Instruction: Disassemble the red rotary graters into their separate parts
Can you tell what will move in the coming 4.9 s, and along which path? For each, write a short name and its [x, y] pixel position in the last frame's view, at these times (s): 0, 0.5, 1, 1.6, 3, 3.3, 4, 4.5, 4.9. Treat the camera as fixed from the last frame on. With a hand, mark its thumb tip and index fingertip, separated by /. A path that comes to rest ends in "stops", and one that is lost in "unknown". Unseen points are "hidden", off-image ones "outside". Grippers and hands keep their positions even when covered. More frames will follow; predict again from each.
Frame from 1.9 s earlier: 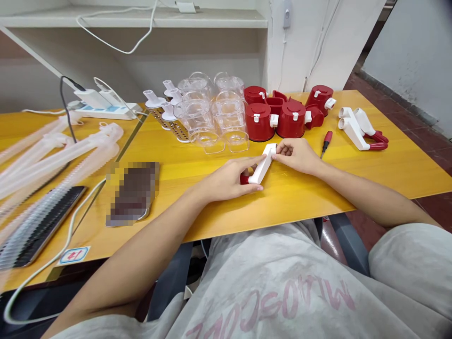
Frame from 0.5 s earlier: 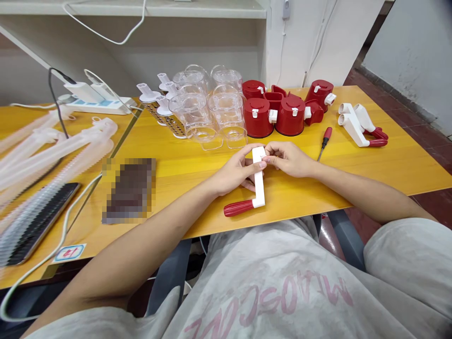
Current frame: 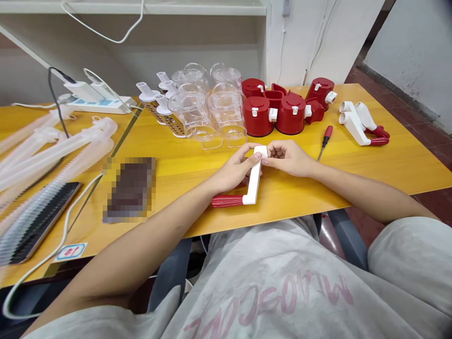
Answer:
white crank handle with red grip: [254, 180] [252, 180] [249, 177] [254, 171] [246, 159] [257, 160] [250, 161] [252, 161] [255, 163]
flat white crank cover strip: hidden hidden [254, 177] [260, 173] hidden hidden [251, 161] [251, 163] [253, 166]
left hand: [268, 153]/[263, 153] [268, 155]/[261, 154] [258, 147]/[255, 148] [257, 153]/[257, 147] [267, 164]/[258, 155] [260, 167]/[252, 167] [244, 179]/[262, 161] [245, 179]/[263, 152] [245, 183]/[264, 152]
right hand: [256, 165]/[269, 161] [257, 164]/[269, 162] [263, 160]/[273, 154] [270, 143]/[276, 147] [273, 154]/[256, 145] [263, 161]/[259, 152] [266, 164]/[269, 157] [267, 159]/[272, 158] [270, 159]/[275, 160]

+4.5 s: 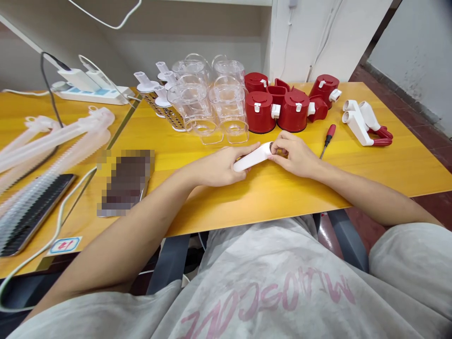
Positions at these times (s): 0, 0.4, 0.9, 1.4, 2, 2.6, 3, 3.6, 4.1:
white crank handle with red grip: [253, 158] [255, 160] [255, 159] [258, 160] [258, 158] [258, 162] [260, 166] [258, 162] [259, 167]
flat white crank cover strip: [251, 160] [254, 163] [253, 162] [257, 164] [256, 162] [256, 165] stops
left hand: [245, 176]/[264, 149] [245, 181]/[265, 150] [250, 178]/[263, 146] [255, 179]/[262, 144] [248, 176]/[260, 143] [250, 179]/[266, 152] [249, 183]/[270, 160] stops
right hand: [268, 156]/[273, 156] [271, 157]/[276, 157] [269, 157]/[274, 153] [267, 151]/[275, 154] [268, 153]/[271, 144] [267, 160]/[267, 150] [270, 165]/[271, 155] [265, 167]/[268, 153] [266, 168]/[271, 156]

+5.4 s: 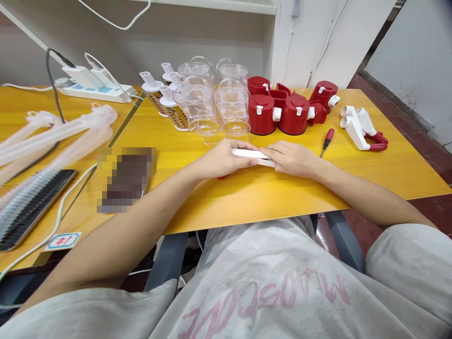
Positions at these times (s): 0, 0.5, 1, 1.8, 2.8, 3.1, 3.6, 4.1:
white crank handle with red grip: [254, 157] [254, 160] [256, 159] [262, 161] [265, 164] [265, 163] [260, 162] [257, 161]
flat white crank cover strip: [250, 153] [251, 155] [254, 156] [259, 162] [262, 165] [261, 164] [258, 162] [255, 158]
left hand: [260, 165]/[259, 154] [262, 167]/[260, 157] [261, 169]/[258, 151] [263, 173]/[260, 157] [267, 174]/[259, 163] [267, 172]/[259, 161] stops
right hand: [273, 160]/[259, 150] [271, 164]/[258, 152] [267, 166]/[263, 153] [266, 170]/[269, 155] [265, 172]/[271, 158] [267, 171]/[269, 157] [272, 167]/[265, 156] [272, 165]/[263, 155]

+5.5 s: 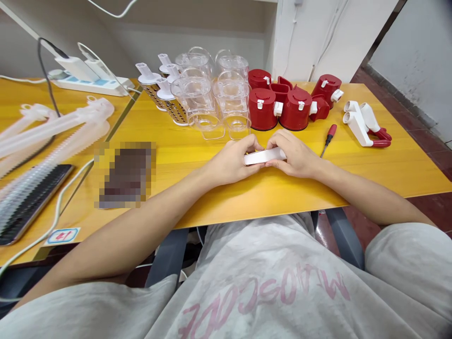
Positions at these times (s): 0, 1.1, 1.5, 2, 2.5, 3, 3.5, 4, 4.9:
white crank handle with red grip: [264, 157] [263, 155] [263, 154] [260, 165] [201, 162] [149, 149] [136, 118] [136, 114] [136, 114]
flat white crank cover strip: [262, 157] [261, 153] [270, 136] [272, 144] [267, 151] [263, 158] [259, 161] [195, 160] [184, 146]
left hand: [268, 166]/[257, 155] [264, 164]/[257, 150] [266, 161]/[258, 153] [257, 167]/[257, 158] [190, 167]/[191, 168] [157, 150]/[139, 137] [142, 117]/[122, 105] [193, 163]/[191, 150] [203, 146]/[204, 147]
right hand: [264, 165]/[269, 151] [270, 162]/[260, 146] [280, 144]/[272, 138] [276, 146]/[273, 142] [270, 154]/[266, 150] [267, 160]/[262, 157] [263, 167]/[258, 160] [217, 183]/[215, 171] [256, 168]/[251, 169]

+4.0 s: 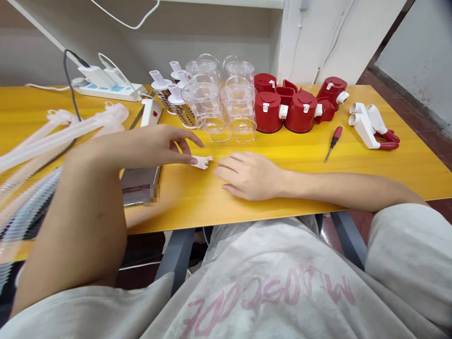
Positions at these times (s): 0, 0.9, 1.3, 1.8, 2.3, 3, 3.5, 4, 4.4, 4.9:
flat white crank cover strip: [201, 162] [192, 149] [187, 142] stops
white crank handle with red grip: [364, 130] [364, 130] [365, 130] [365, 127] [266, 162] [264, 171] stops
left hand: [199, 165]/[197, 152] [209, 148]/[210, 149] [263, 170]/[261, 172] [273, 163]/[267, 167] [257, 143]/[265, 137] [270, 162]/[262, 142] [273, 166]/[267, 144] [269, 157]/[266, 140] [271, 161]/[267, 142] [269, 157]/[267, 141]
right hand: [222, 185]/[220, 173] [260, 170]/[255, 171] [349, 115]/[356, 100] [356, 110]/[358, 100] [275, 141]/[273, 130] [266, 153]/[272, 150] [265, 155]/[272, 154] [265, 151]/[271, 149] stops

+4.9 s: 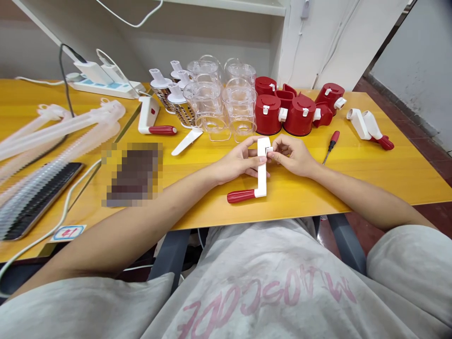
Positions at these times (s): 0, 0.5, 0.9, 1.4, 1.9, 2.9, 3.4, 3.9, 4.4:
white crank handle with red grip: [262, 171] [261, 171] [261, 171] [256, 168] [258, 156] [257, 160] [258, 161] [261, 157] [265, 161]
left hand: [270, 159]/[267, 143] [269, 158]/[267, 144] [273, 158]/[267, 144] [266, 149]/[266, 139] [265, 162]/[261, 153] [262, 164]/[263, 158] [263, 166]/[265, 159] [264, 166]/[264, 154] [265, 171]/[269, 158]
right hand: [266, 155]/[272, 152] [268, 156]/[271, 155] [273, 153]/[275, 156] [271, 152]/[275, 153] [273, 153]/[281, 156] [275, 163]/[263, 154] [273, 166]/[262, 159] [274, 168]/[272, 151] [273, 167]/[279, 154]

